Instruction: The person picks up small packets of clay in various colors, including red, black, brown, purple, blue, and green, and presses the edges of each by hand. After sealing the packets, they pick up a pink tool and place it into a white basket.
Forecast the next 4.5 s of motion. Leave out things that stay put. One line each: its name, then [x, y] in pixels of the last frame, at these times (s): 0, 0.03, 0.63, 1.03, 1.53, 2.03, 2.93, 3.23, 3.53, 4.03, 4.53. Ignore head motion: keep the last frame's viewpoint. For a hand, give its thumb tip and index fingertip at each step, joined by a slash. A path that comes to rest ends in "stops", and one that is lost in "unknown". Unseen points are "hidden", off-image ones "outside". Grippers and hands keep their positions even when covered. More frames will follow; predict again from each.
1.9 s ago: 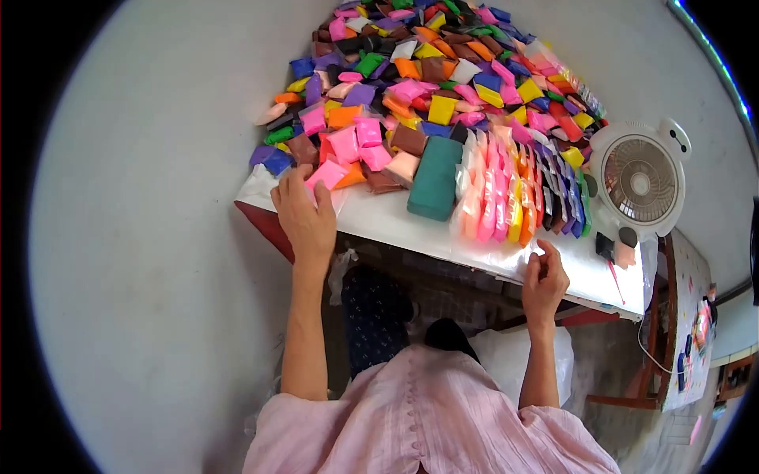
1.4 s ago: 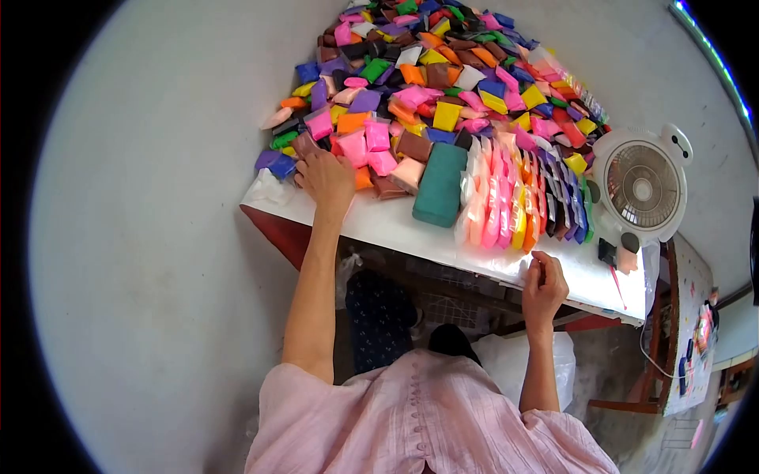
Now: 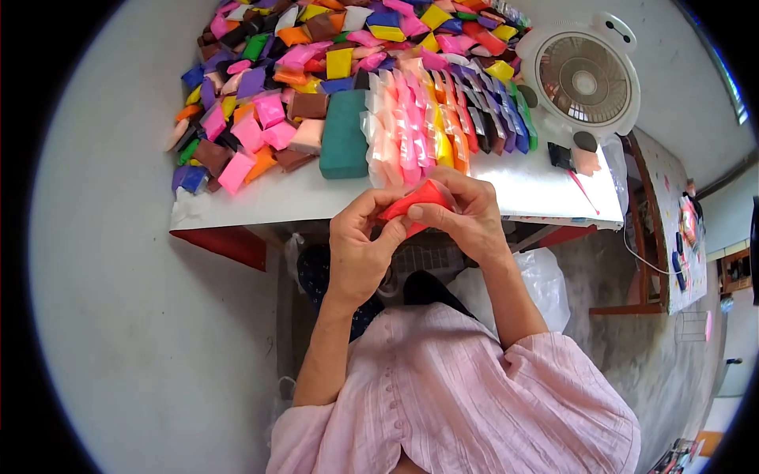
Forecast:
red clay packet: [415, 206] [416, 206] [426, 212] [427, 214] [427, 219] [435, 195] [431, 193] [431, 192] [445, 192] [448, 203] [450, 206]
left hand: [412, 214]/[411, 197] [413, 214]/[412, 198] [422, 218]/[424, 207] [419, 215]/[423, 211] [429, 228]/[426, 212] [408, 204]/[423, 201] [404, 203]/[422, 215] [405, 204]/[422, 216] [412, 209]/[420, 210] [426, 227]/[425, 215] [428, 231]/[424, 225]
right hand: [411, 211]/[423, 204] [412, 211]/[425, 205] [430, 200]/[442, 206] [434, 200]/[445, 209] [434, 205]/[445, 215] [446, 196]/[438, 207] [436, 216]/[435, 228] [429, 216]/[427, 228] [446, 205]/[442, 223] [457, 199]/[452, 217] [458, 201]/[451, 219]

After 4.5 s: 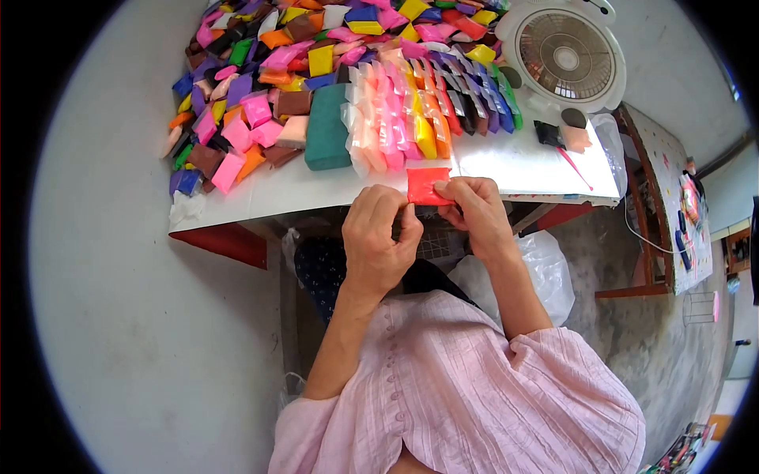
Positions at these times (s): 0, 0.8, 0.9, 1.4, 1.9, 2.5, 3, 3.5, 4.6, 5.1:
red clay packet: [428, 185] [422, 186] [422, 187] [420, 193] [425, 191] [423, 191] [457, 176] [458, 145] [459, 136] [458, 138]
left hand: [409, 211]/[403, 205] [409, 204]/[406, 197] [411, 206]/[408, 198] [412, 204]/[409, 199] [413, 207]/[404, 205] [417, 213]/[415, 217] [423, 216]/[423, 199] [422, 226]/[425, 208] [451, 155]/[461, 130] [449, 150]/[458, 124]
right hand: [437, 180]/[432, 199] [438, 206]/[454, 203] [440, 207]/[453, 202] [440, 207]/[448, 206] [442, 204]/[449, 201] [443, 207]/[451, 211] [462, 180]/[459, 191] [460, 157]/[466, 143] [460, 159]/[468, 157] [457, 161]/[465, 160]

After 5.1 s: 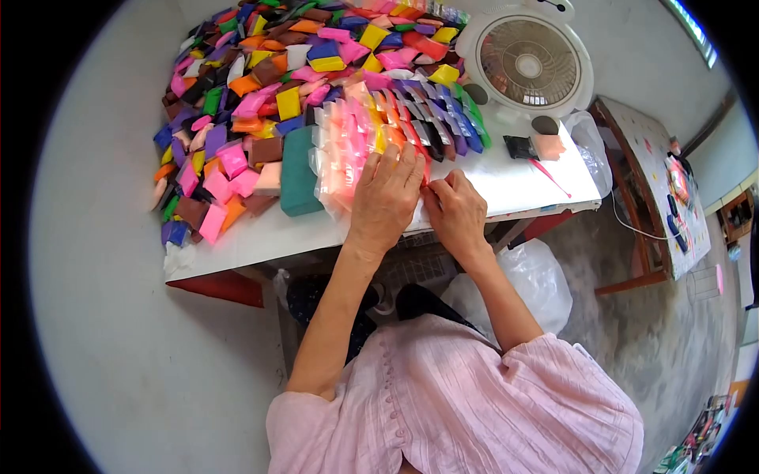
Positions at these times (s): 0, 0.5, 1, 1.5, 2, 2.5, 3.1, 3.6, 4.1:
black clay packet: hidden hidden [181, 201] [181, 190] [180, 177] [180, 165] [364, 215] [381, 232] [388, 233]
left hand: [415, 183]/[420, 156] [390, 224]/[405, 190] [257, 221]/[247, 201] [205, 196]/[194, 181] [204, 188]/[192, 171] [180, 162]/[174, 153] [357, 219]/[353, 204] [373, 223]/[372, 219] [391, 226]/[393, 221]
right hand: [426, 191]/[433, 190] [434, 192]/[438, 187] [434, 191]/[436, 187] [433, 191]/[435, 187] [432, 192]/[434, 188] [435, 189]/[436, 186] [379, 218]/[388, 210] [407, 216]/[410, 223] [412, 224]/[412, 222]

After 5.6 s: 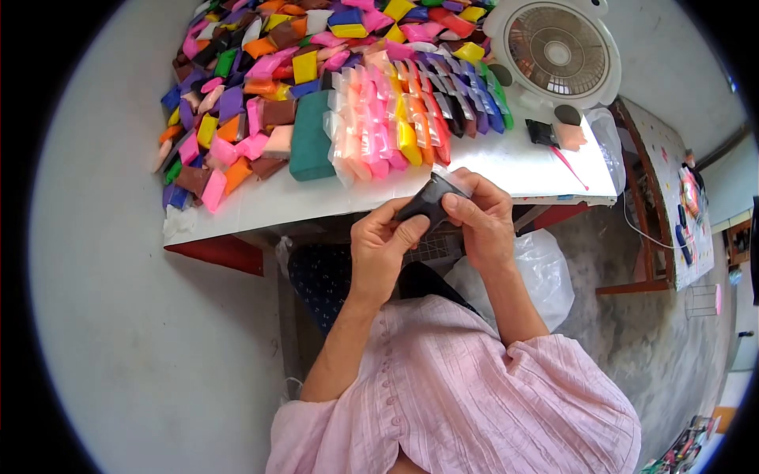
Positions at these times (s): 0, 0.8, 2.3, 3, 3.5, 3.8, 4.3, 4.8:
black clay packet: [431, 201] [441, 195] [433, 199] [444, 196] [466, 147] [455, 147] stops
left hand: [428, 219]/[425, 200] [425, 216]/[424, 198] [417, 216]/[415, 217] [432, 226]/[432, 221] [434, 225]/[441, 208] [426, 233]/[434, 218] [413, 237]/[420, 217] [352, 217]/[353, 199]
right hand: [446, 197]/[447, 191] [441, 197]/[435, 193] [448, 221]/[461, 218] [466, 208]/[455, 226] [463, 162]/[477, 147] [458, 169]/[471, 139] [458, 159]/[471, 136] [460, 154]/[471, 129]

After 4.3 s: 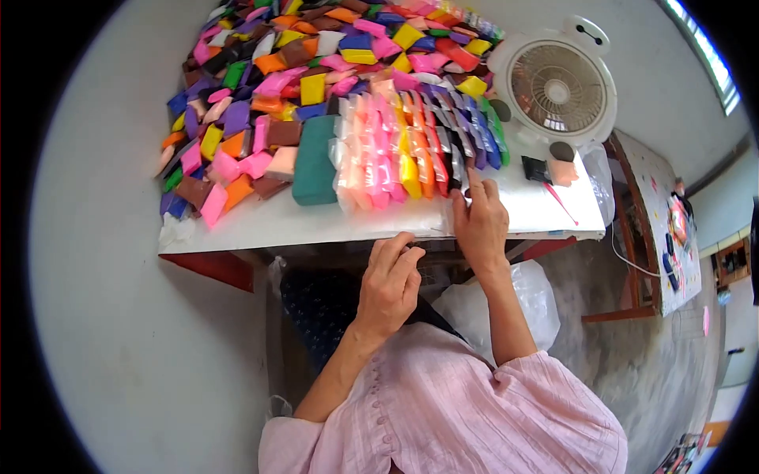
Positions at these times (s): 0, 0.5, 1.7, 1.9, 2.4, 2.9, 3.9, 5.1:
brown clay packet: [270, 187] [270, 187] [267, 195] [344, 220] [414, 250] [447, 284] [482, 287] [474, 284]
left hand: [410, 269]/[418, 250] [354, 247]/[357, 230] [255, 228]/[250, 227] [321, 253]/[316, 249] [406, 263]/[409, 249] [439, 283]/[449, 272] [434, 272]/[472, 285] [459, 290]/[464, 290]
right hand: [456, 195]/[470, 172] [458, 190]/[471, 166] [458, 222]/[454, 214] [360, 248]/[357, 240] [413, 259]/[404, 255] [444, 294]/[433, 287] [488, 291]/[476, 296] [487, 277]/[481, 266]

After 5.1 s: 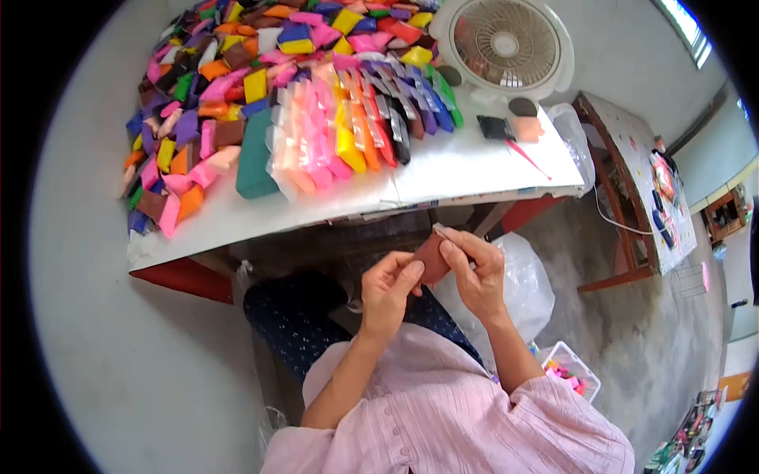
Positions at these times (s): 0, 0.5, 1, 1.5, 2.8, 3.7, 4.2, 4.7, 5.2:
brown clay packet: [434, 255] [446, 248] [445, 250] [426, 240] [435, 240] [420, 143] stops
left hand: [419, 264]/[425, 263] [420, 264]/[421, 255] [415, 268]/[421, 262] [412, 266]/[417, 263] [425, 273]/[423, 272] [397, 278]/[399, 265] [393, 280]/[397, 269] [287, 246]/[286, 233] [210, 202]/[207, 190]
right hand: [446, 243]/[438, 232] [453, 222]/[446, 235] [457, 222]/[450, 228] [453, 261]/[459, 256] [455, 268]/[467, 273] [425, 158]/[429, 144] [417, 155]/[425, 134] [456, 158]/[455, 152] [455, 156]/[454, 154]

